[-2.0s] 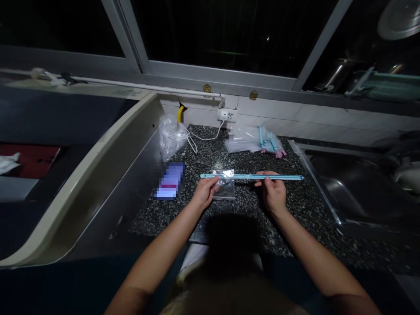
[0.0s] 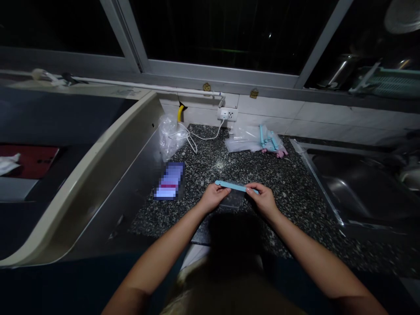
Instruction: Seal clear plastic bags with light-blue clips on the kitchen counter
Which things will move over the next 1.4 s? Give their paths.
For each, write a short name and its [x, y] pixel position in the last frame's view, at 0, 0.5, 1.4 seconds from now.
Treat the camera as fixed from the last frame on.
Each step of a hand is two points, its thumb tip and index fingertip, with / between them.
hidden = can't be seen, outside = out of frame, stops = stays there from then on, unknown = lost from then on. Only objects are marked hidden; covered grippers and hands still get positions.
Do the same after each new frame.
left hand: [236, 191]/[231, 191] [226, 183]/[226, 185] [234, 186]/[230, 187]

